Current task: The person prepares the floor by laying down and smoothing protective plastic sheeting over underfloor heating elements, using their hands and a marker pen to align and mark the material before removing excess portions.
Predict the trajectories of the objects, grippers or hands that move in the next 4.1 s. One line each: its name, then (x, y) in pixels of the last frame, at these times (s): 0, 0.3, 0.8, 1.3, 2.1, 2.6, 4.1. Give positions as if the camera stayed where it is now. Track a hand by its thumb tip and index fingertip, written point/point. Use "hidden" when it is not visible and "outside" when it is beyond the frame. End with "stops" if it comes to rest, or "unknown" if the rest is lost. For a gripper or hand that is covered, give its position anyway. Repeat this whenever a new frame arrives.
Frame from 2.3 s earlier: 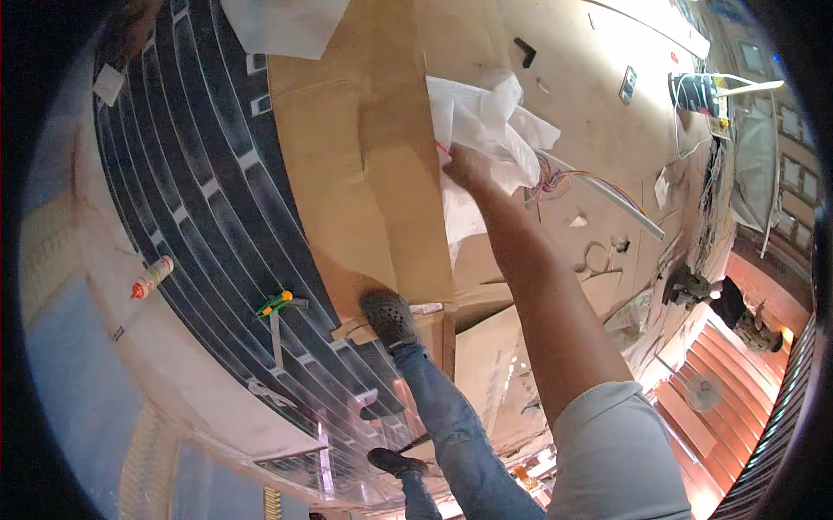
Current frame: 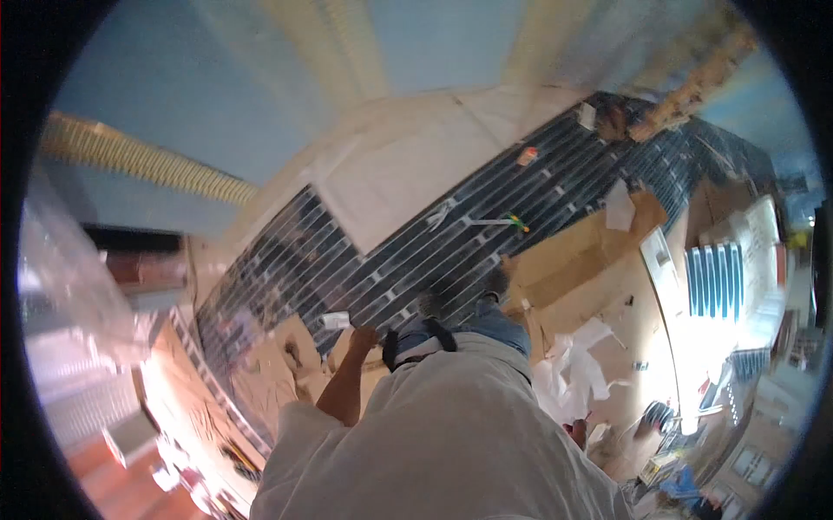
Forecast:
white foam sheet: (573, 374) (580, 366) (617, 336) (643, 381) (571, 348) (562, 341) (477, 226)
red marker pen: hidden (632, 384) (706, 330) (728, 462) outside (590, 313) (526, 266)
left hand: (372, 327)/(375, 326) (389, 349)/(389, 346) (375, 336)/(375, 330) (565, 317)/(573, 293) (544, 325)/(542, 329) (557, 326)/(554, 325) (320, 214)/(307, 204)
right hand: (578, 422)/(575, 426) (618, 385)/(617, 390) (704, 322)/(698, 315) (716, 457)/(715, 440) (588, 424)/(586, 421) (576, 323)/(575, 313) (540, 243)/(525, 248)

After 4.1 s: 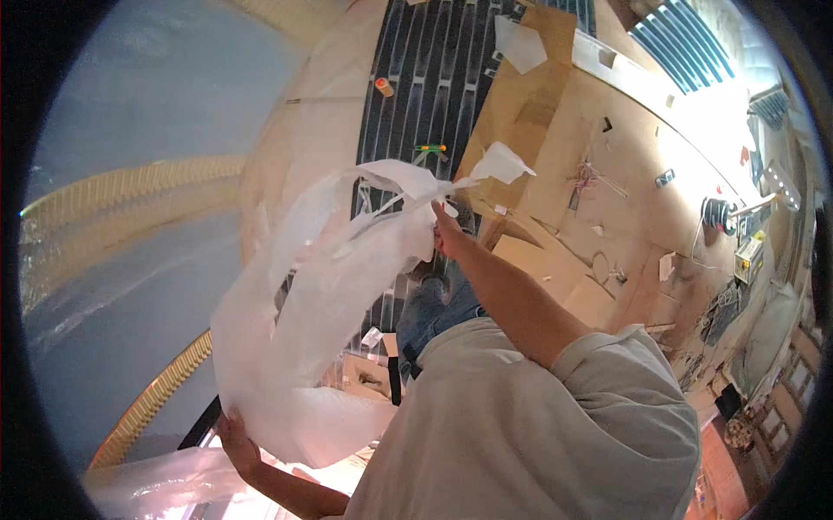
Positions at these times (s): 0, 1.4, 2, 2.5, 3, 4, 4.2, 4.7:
white foam sheet: (319, 305) (362, 178) (301, 198) (306, 204) (308, 220) (276, 297) (292, 304) (317, 249)
red marker pen: (439, 234) (464, 65) (321, 81) (229, 113) (249, 124) (257, 268) (265, 278) (289, 272)
left hand: (229, 412)/(226, 399) (369, 316)/(370, 312) (354, 242)/(348, 241) (372, 258)/(371, 258) (393, 275)/(393, 276) (275, 282)/(278, 281) (269, 276)/(275, 284) (304, 236)/(308, 244)
right hand: (435, 203)/(428, 215) (463, 79)/(469, 75) (240, 100)/(235, 101) (245, 123)/(245, 120) (262, 118)/(261, 123) (263, 264)/(266, 264) (271, 271)/(276, 272) (289, 261)/(294, 253)

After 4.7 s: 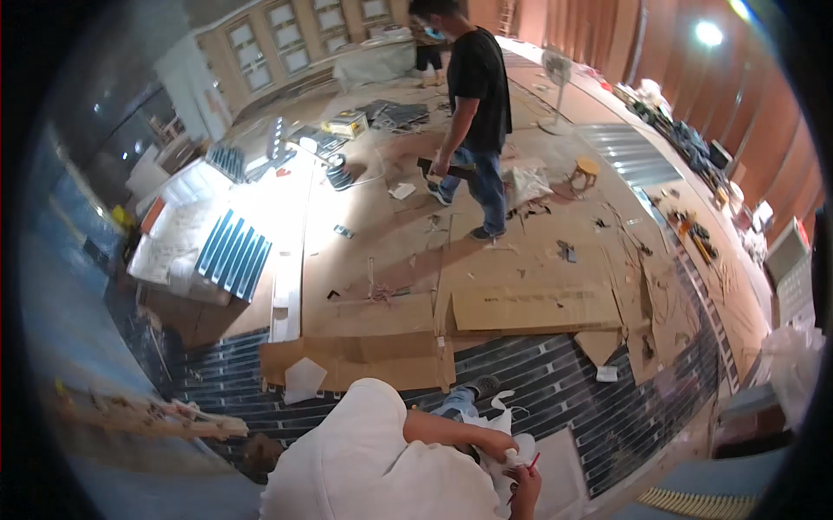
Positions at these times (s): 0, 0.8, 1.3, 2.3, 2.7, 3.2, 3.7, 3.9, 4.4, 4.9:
white foam sheet: (508, 448) (506, 417) (524, 429) (475, 367) (482, 372) (456, 370) (471, 369) (465, 366) (472, 362) (462, 359)
red marker pen: (534, 461) (544, 437) (531, 464) outside (509, 518) (565, 488) (613, 454) (621, 441) (612, 459) (591, 456)
left hand: (502, 464)/(511, 460) (515, 422)/(519, 419) (506, 419)/(507, 413) (425, 359)/(435, 352) (438, 382)/(442, 377) (489, 372)/(500, 364) (454, 391)/(450, 386) (452, 387)/(453, 383) (467, 381)/(464, 380) (455, 384)/(457, 375)
right hand: (523, 465)/(516, 465) (534, 440)/(529, 443) (519, 467)/(515, 466) outside (502, 515)/(498, 513) (516, 508)/(512, 508) (603, 460)/(601, 457) (609, 454)/(610, 450) (600, 465)/(599, 465) (569, 469)/(573, 470)

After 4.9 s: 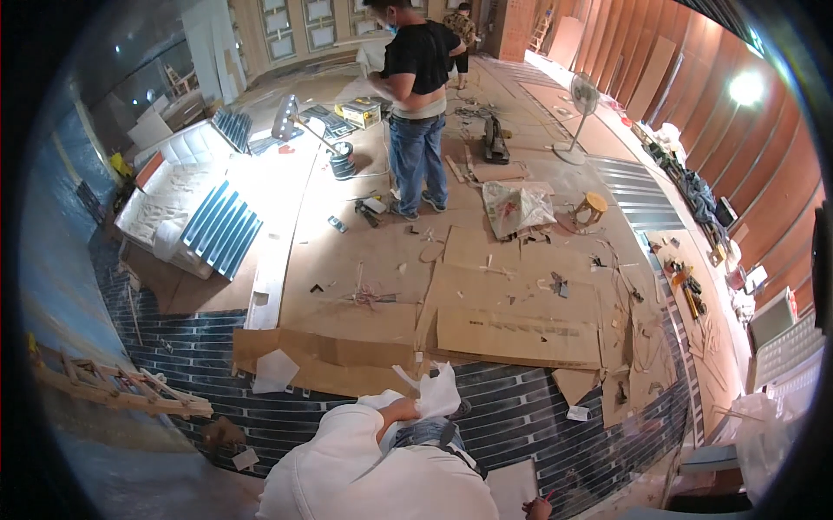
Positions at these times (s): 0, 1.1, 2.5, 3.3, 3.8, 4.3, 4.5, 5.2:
white foam sheet: (433, 394) (405, 395) (421, 383) (449, 337) (480, 398) (466, 401) (453, 406) (498, 400)
red marker pen: (547, 497) (538, 486) (551, 442) (576, 477) (572, 500) outside outside (558, 517)
left hand: (423, 418)/(426, 408) (415, 418)/(409, 415) (398, 394)/(391, 394) (443, 364)/(443, 362) (481, 400)/(477, 393) (485, 435)/(481, 429) (469, 437)/(462, 432) (482, 417)/(470, 414)
right hand: (524, 506)/(528, 507) (522, 488)/(523, 488) (541, 452)/(537, 456) (562, 489)/(566, 486) outside (561, 519)/(560, 518) outside outside

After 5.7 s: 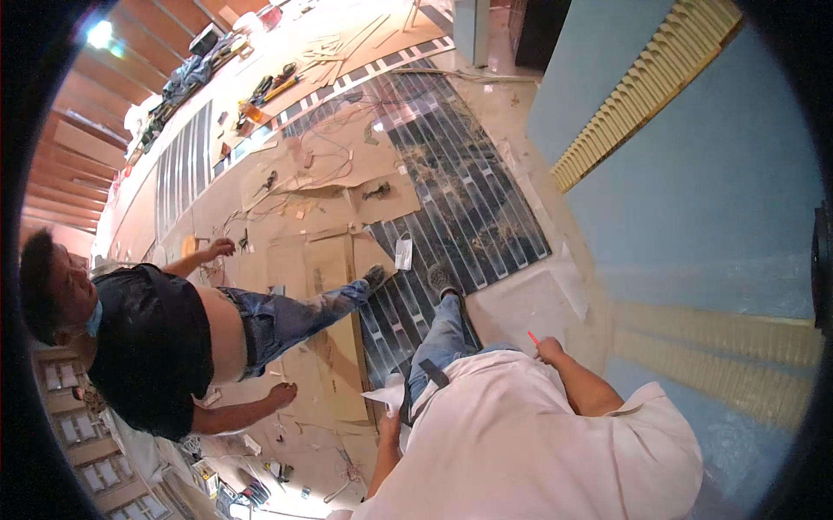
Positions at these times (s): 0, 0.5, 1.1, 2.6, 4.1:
white foam sheet: (388, 394) (364, 330) (393, 291) (413, 173) (420, 177)
red marker pen: (534, 339) (495, 198) (469, 69) (532, 152) (519, 130)
left hand: (395, 410)/(397, 413) (384, 321)/(388, 329) (422, 287)/(417, 296) (429, 191)/(421, 200) (433, 186)/(425, 194)
right hand: (534, 349)/(536, 353) (506, 209)/(503, 213) (468, 82)/(467, 86) (535, 159)/(536, 161) (526, 137)/(524, 138)

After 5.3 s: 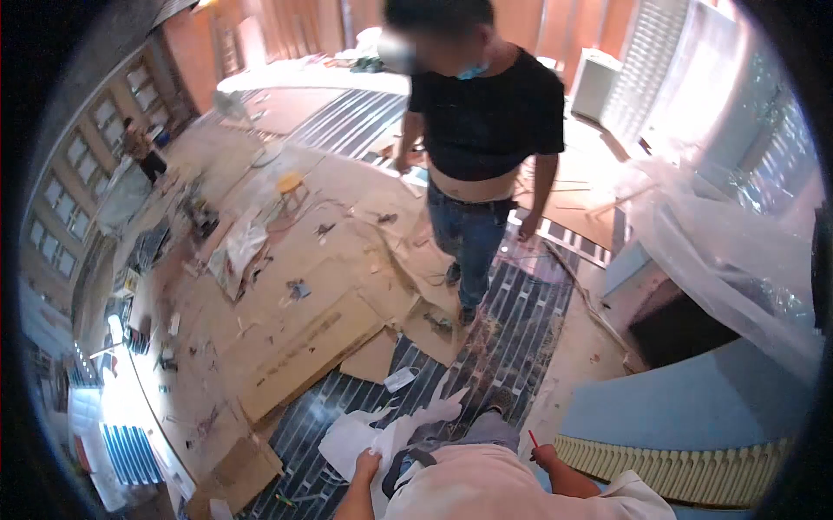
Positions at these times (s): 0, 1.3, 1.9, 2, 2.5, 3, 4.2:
white foam sheet: (375, 435) (374, 489) (322, 499) (319, 494) (337, 478) outside (183, 480)
red marker pen: (532, 439) (380, 375) (270, 378) (269, 376) (202, 366) (259, 398) (168, 434)
left hand: (380, 452)/(374, 449) (420, 510)/(424, 511) (324, 510)/(330, 514) (324, 505)/(331, 509) (350, 471)/(366, 474) outside (185, 491)/(184, 494)
right hand: (530, 454)/(532, 457) (392, 379)/(392, 379) (280, 378)/(282, 376) (277, 374)/(279, 373) (210, 365)/(212, 363) (258, 399)/(259, 397) (177, 454)/(180, 459)

